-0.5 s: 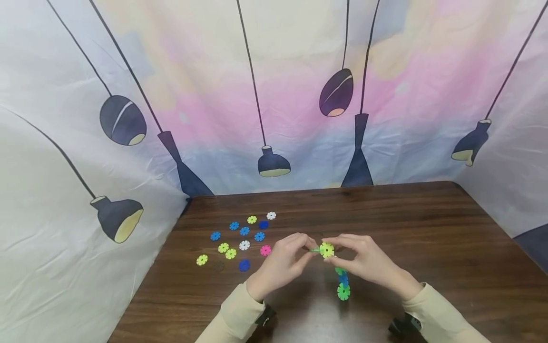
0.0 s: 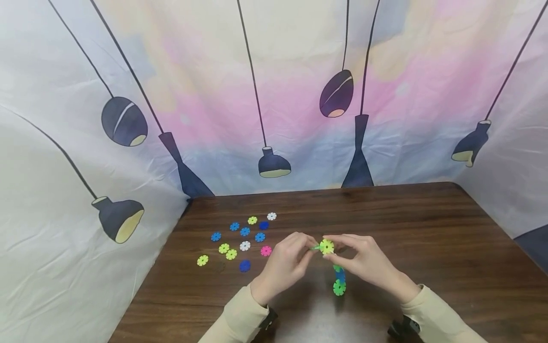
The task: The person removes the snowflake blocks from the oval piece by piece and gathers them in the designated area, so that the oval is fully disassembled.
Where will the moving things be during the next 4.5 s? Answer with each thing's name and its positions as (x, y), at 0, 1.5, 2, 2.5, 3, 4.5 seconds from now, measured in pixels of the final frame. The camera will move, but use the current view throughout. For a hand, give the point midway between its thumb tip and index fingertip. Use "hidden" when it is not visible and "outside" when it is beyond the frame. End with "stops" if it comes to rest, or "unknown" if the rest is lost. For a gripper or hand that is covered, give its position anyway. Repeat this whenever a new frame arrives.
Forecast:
green snowflake block: (315, 248) (274, 210) (279, 230) (280, 237) (280, 239) hidden
yellow snowflake block: (326, 247) (341, 226) (338, 231) (338, 232) (338, 231) (325, 242)
green snowflake block: (337, 269) (351, 247) (348, 251) (348, 252) (347, 252) (342, 257)
blue snowflake block: (342, 276) (353, 254) (351, 258) (351, 260) (350, 260) (350, 265)
green snowflake block: (339, 288) (351, 265) (349, 269) (350, 271) (349, 270) (355, 276)
left hand: (310, 252) (266, 211) (272, 230) (273, 237) (272, 238) (314, 244)
right hand: (319, 250) (335, 228) (331, 232) (330, 234) (331, 233) (323, 248)

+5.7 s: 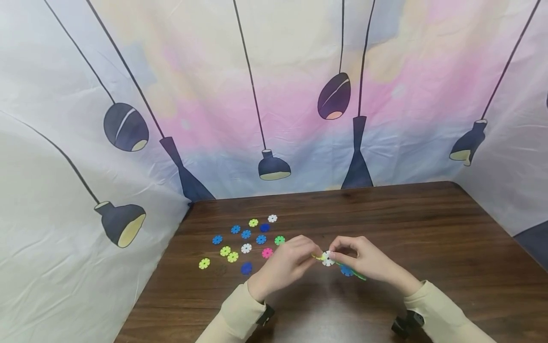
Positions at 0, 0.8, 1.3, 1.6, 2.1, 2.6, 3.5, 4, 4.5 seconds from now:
yellow snowflake block: (318, 257) (314, 259) (299, 231) (285, 213) (283, 210) (285, 218) (284, 225) stops
white snowflake block: (328, 258) (339, 246) (335, 239) stops
green snowflake block: (337, 264) (349, 250) (344, 245) stops
blue snowflake block: (347, 270) (358, 257) (352, 254) stops
green snowflake block: (360, 276) (372, 262) (361, 261) (360, 261) (359, 263) stops
left hand: (314, 261) (311, 266) (295, 235) (281, 217) (276, 210) (278, 217) (277, 224) (276, 225) (281, 219)
right hand: (324, 258) (334, 246) (333, 240) stops

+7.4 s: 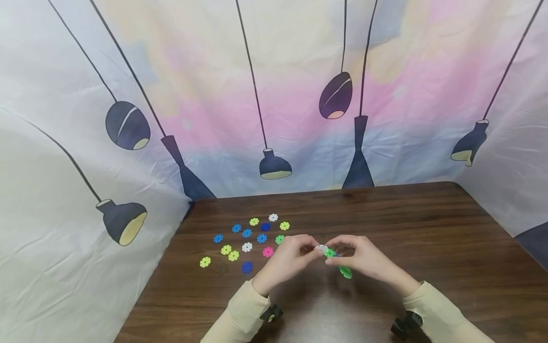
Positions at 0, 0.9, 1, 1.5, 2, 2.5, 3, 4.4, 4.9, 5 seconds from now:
white snowflake block: (321, 249) (320, 247) (320, 245) (318, 251) (313, 256) (287, 234) (275, 230) (268, 263) stops
green snowflake block: (330, 253) (330, 253) (330, 250) (329, 255) (324, 260) (342, 253) (340, 239) (336, 231) stops
blue snowflake block: hidden hidden hidden (338, 259) (333, 265) (350, 258) (348, 244) (342, 239) stops
green snowflake block: (346, 272) (344, 274) (344, 273) (346, 276) (339, 284) (359, 275) (357, 259) (348, 253) stops
left hand: (318, 255) (317, 253) (317, 251) (316, 257) (308, 262) (283, 239) (268, 233) (261, 263) stops
right hand: (320, 256) (320, 257) (320, 255) (319, 260) (312, 265) (331, 256) (333, 241) stops

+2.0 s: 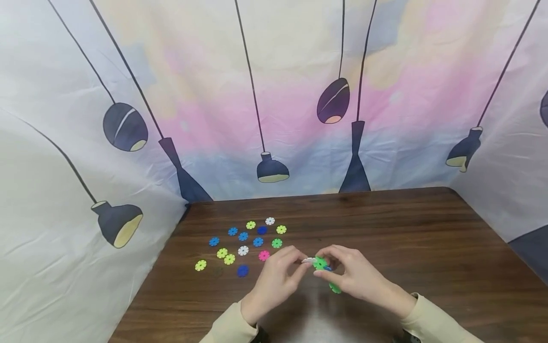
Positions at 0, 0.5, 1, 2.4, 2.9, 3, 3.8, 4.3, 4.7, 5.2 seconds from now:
white snowflake block: (309, 260) (284, 237) (271, 233) (264, 266) stops
green snowflake block: (320, 264) (339, 257) (337, 243) (333, 235) (331, 238) (330, 238) (330, 240) (322, 243) (315, 249) (311, 250)
blue snowflake block: (329, 269) (346, 262) (344, 247) (339, 242) (336, 246) (336, 246) (337, 246) (329, 246) (323, 251) (318, 254)
green snowflake block: (335, 288) (355, 279) (353, 263) (344, 256) (346, 256) (346, 256) (348, 256) (340, 258) (334, 262) (332, 260)
left hand: (305, 266) (279, 242) (264, 236) (257, 266) (257, 266) (257, 266) (260, 257) (287, 246) (305, 253) (308, 261)
right hand: (308, 269) (327, 260) (330, 244) (332, 243) (330, 245) (330, 245) (330, 245) (321, 248) (316, 254) (312, 258)

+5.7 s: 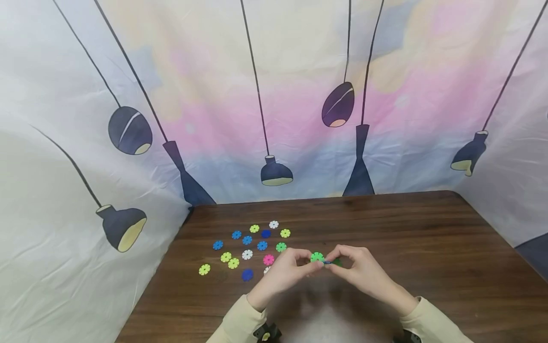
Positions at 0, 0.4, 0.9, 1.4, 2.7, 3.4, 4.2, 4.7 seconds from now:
green snowflake block: (317, 257) (317, 257) (316, 258) (312, 253) (288, 233) (296, 243) (294, 262) (295, 264)
blue snowflake block: (327, 263) (326, 263) (326, 264) (331, 256) (340, 242) (344, 245) stops
left hand: (315, 269) (314, 268) (314, 269) (308, 263) (280, 240) (287, 246) (286, 263) (285, 265)
right hand: (319, 267) (319, 267) (321, 269) (325, 260) (334, 244) (338, 246) stops

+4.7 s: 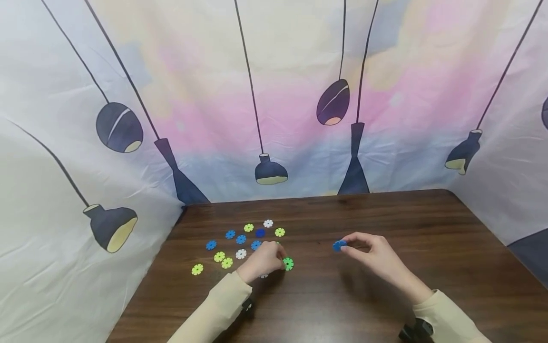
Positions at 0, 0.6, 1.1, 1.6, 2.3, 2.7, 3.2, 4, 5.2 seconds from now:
blue snowflake block: (340, 246) (341, 245) (339, 246) (332, 252) (320, 245) (318, 243) (317, 239) (314, 242) (317, 245)
left hand: (279, 265) (279, 265) (290, 261) (304, 255) (310, 246) (309, 244) (309, 246) (312, 250) (314, 253)
right hand: (334, 247) (339, 247) (335, 247) (329, 253) (315, 245) (314, 246) (315, 247) (315, 252) (318, 258)

